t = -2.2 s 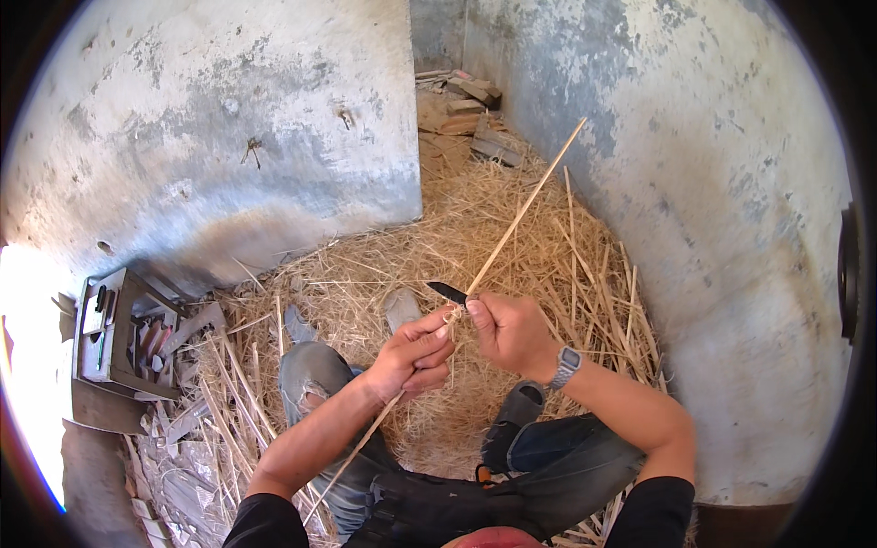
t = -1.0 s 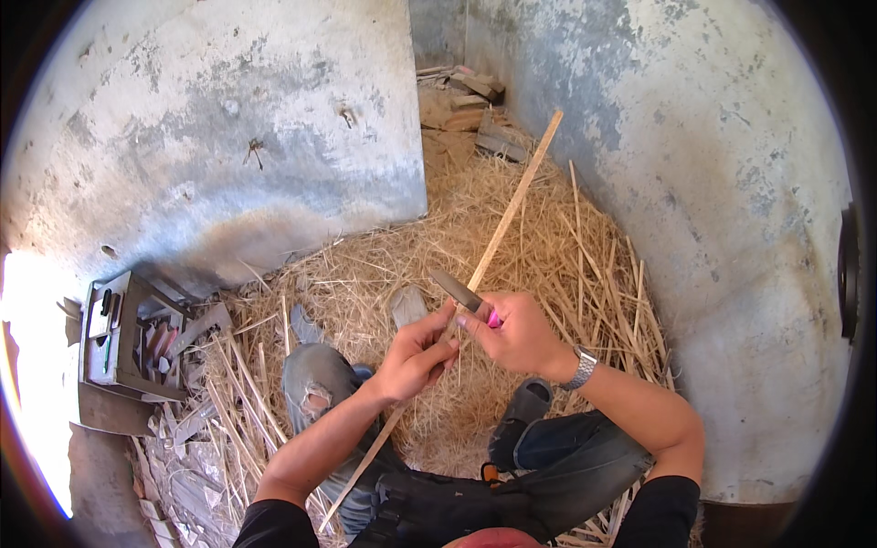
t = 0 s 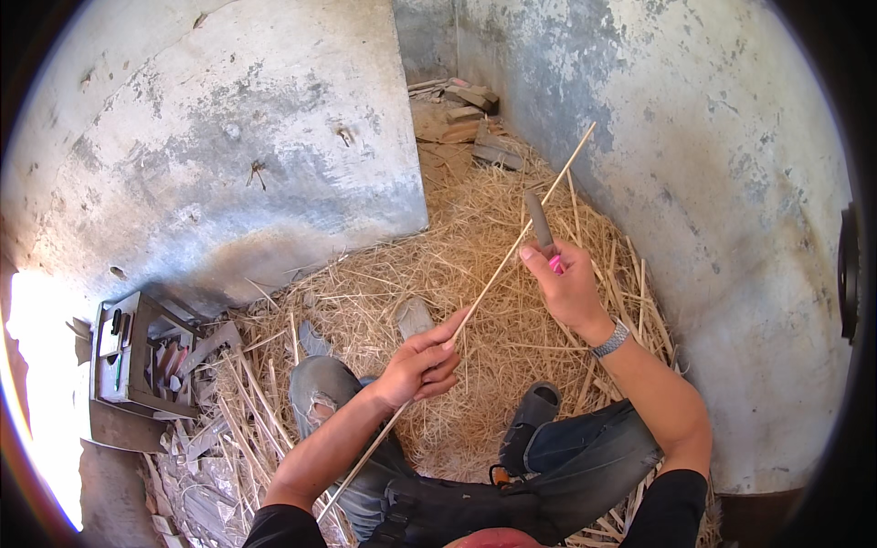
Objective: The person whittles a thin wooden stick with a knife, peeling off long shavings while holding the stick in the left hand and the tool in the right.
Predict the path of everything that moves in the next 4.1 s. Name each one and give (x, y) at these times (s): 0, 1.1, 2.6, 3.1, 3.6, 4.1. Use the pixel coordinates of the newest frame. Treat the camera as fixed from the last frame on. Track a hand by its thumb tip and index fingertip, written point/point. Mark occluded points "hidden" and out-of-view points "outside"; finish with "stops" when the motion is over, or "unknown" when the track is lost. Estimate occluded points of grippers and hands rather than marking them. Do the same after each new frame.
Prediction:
long thin wooden stick: (465, 322) (452, 318) (447, 350) (457, 364) (456, 363) (436, 358)
knife with pink handle: (548, 248) (479, 317) (651, 222) (611, 217) (611, 212) (604, 222)
left hand: (451, 344)/(469, 310) (447, 333)/(466, 306) (433, 369)/(456, 345) (450, 379)/(470, 346) (465, 362)/(480, 334) (445, 352)/(465, 325)
right hand: (526, 253)/(524, 261) (470, 325)/(488, 329) (648, 226)/(651, 232) (586, 213)/(591, 210) (585, 197)/(586, 202) (603, 236)/(605, 227)

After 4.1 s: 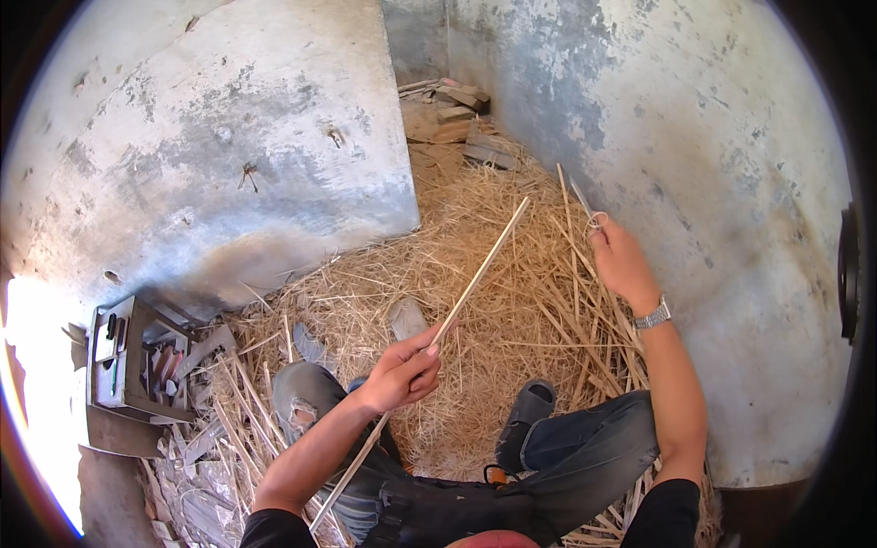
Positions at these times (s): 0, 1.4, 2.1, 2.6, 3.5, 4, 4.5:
long thin wooden stick: (426, 356) (434, 374) (423, 350) (416, 346) (433, 363) (466, 351) (456, 331)
knife with pink handle: (592, 218) (597, 196) (472, 306) (607, 209) (550, 233) (613, 200) (582, 205)
left hand: (435, 350)/(454, 323) (441, 371)/(460, 337) (429, 338)/(449, 310) (412, 353)/(433, 323) (437, 352)/(460, 325) (438, 396)/(455, 359) (422, 380)/(445, 341)
right hand: (591, 231)/(594, 223) (596, 203)/(607, 220) (477, 304)/(500, 309) (606, 214)/(611, 234) (524, 243)/(529, 249) (590, 202)/(593, 213) (587, 202)/(576, 223)

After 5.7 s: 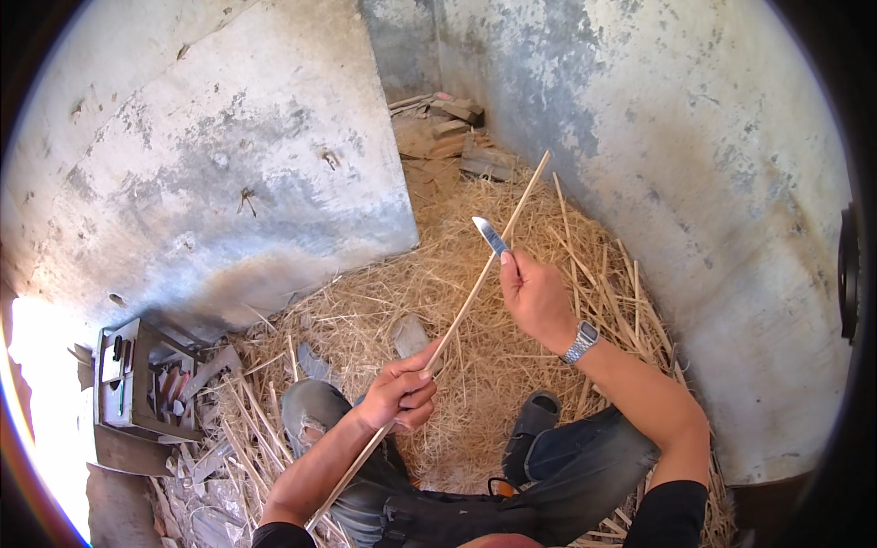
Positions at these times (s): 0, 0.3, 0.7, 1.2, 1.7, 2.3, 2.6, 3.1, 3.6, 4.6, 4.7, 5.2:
long thin wooden stick: (447, 338) (452, 344) (444, 341) (434, 338) (449, 339) (454, 341) (438, 335) (430, 327) (428, 330) (443, 339) (441, 338) (410, 317)
knife with pink handle: (504, 253) (534, 228) (509, 244) (485, 273) (507, 259) (527, 238) (454, 315) (442, 322) (439, 329) (466, 328) (463, 336) (547, 262)
right hand: (506, 259)/(515, 279) (535, 233)/(540, 252) (513, 251)/(521, 271) (486, 285)/(500, 300) (514, 263)/(519, 280) (535, 238)/(539, 259) (464, 315)/(483, 325) (453, 319)/(470, 326) (447, 331)/(460, 340) (449, 344)/(459, 342) (452, 352)/(469, 351) (519, 289)/(526, 283)

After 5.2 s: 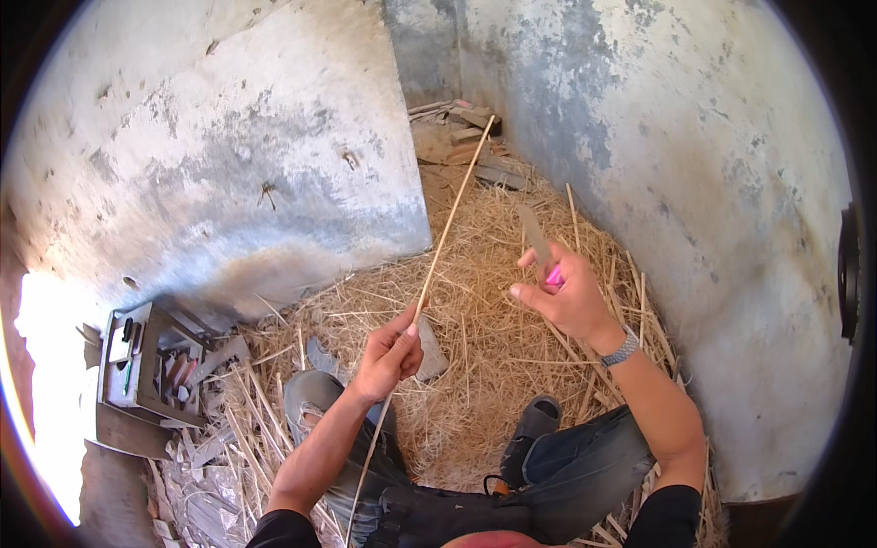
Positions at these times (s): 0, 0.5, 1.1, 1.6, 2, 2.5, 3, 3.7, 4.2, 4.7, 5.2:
long thin wooden stick: (417, 314) (463, 313) (457, 314) (452, 311) (452, 320) (436, 311) (439, 310) (425, 310) (443, 312) (462, 347) (422, 324)
knife with pink handle: (547, 264) (567, 272) (535, 244) (526, 226) (508, 226) (449, 298) (475, 279) (496, 316) (551, 267) (498, 301) (551, 312)
left hand: (415, 331)/(422, 301) (458, 328)/(472, 296) (446, 344)/(465, 310) (446, 331)/(466, 298) (452, 327)/(467, 297) (446, 317)/(458, 282) (452, 335)/(452, 286) (437, 325)/(432, 278) (434, 324)/(456, 306) (467, 346)/(481, 340) (432, 315)/(449, 298)
right hand: (519, 289)/(526, 283) (573, 276)/(563, 291) (539, 249)/(543, 267) (525, 230)/(535, 252) (504, 230)/(511, 250) (453, 302)/(465, 310) (477, 282)/(493, 300) (480, 331)/(493, 336) (522, 274)/(534, 253) (477, 312)/(485, 311) (547, 317)/(551, 334)

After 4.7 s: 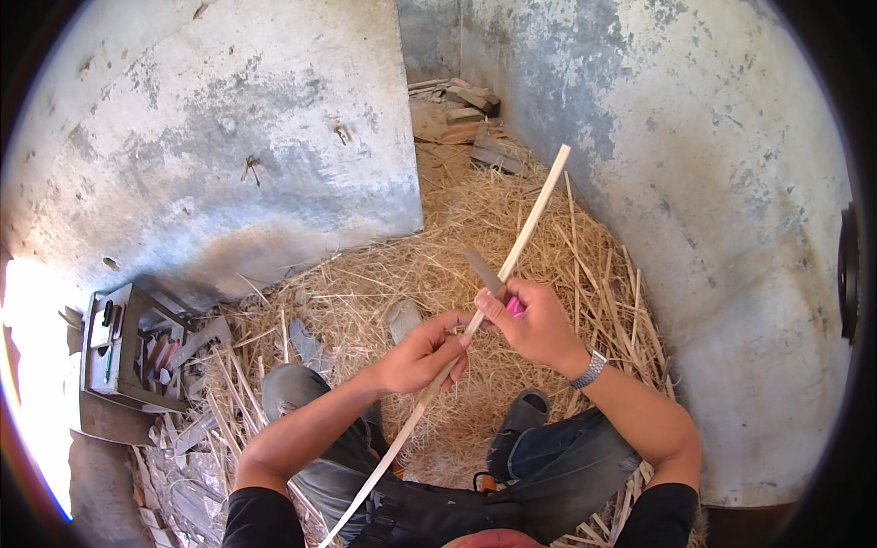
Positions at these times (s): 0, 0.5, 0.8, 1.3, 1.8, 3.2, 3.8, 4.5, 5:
long thin wooden stick: (462, 344) (419, 316) (428, 319) (437, 331) (432, 341) (418, 372) (405, 376) stops
knife with pink handle: (504, 296) (555, 309) (577, 272) (484, 311) (540, 242) (478, 324) (477, 301) (483, 280) (588, 227)
left hand: (468, 343)/(482, 337) (432, 308)/(449, 289) (440, 307)/(459, 289) (456, 325)/(475, 293) (443, 331)/(459, 299) (452, 351)/(468, 320) (444, 340)/(451, 304) (434, 344)/(448, 311) (435, 356)/(456, 322)
right hand: (481, 308)/(488, 305) (551, 314)/(553, 331) (570, 282)/(575, 282) (486, 316)/(502, 319) (534, 244)/(543, 257) (479, 326)/(502, 335) (475, 307)/(502, 316) (482, 289)/(503, 299) (587, 228)/(592, 256)

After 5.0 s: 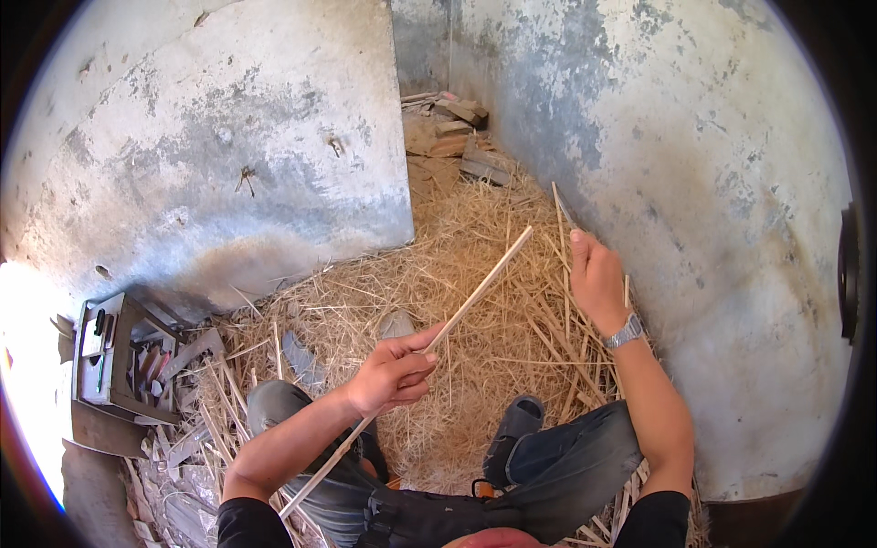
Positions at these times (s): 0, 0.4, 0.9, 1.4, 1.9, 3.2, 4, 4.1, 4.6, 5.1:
long thin wooden stick: (404, 375) (409, 370) (408, 367) (430, 384) (414, 394) (397, 393) (414, 399) (420, 395) (481, 360) (472, 344)
knife with pink handle: (575, 233) (468, 321) (604, 227) (558, 270) (479, 327) (478, 319) (522, 290) (532, 277) (654, 243) (606, 227)
left hand: (431, 360)/(450, 327) (436, 351)/(450, 317) (426, 356)/(444, 320) (462, 359)/(480, 325) (457, 335)/(470, 301) (441, 345)/(452, 311) (458, 346)/(479, 326) (461, 349)/(484, 340) (440, 392)/(459, 391) (451, 372)/(471, 347)
right hand: (575, 234)/(580, 261) (461, 332)/(486, 337) (600, 233)/(595, 261) (530, 270)/(533, 273) (479, 331)/(498, 341) (470, 328)/(495, 336) (490, 304)/(492, 308) (501, 291)/(503, 300) (639, 224)/(632, 239) (607, 228)/(598, 250)

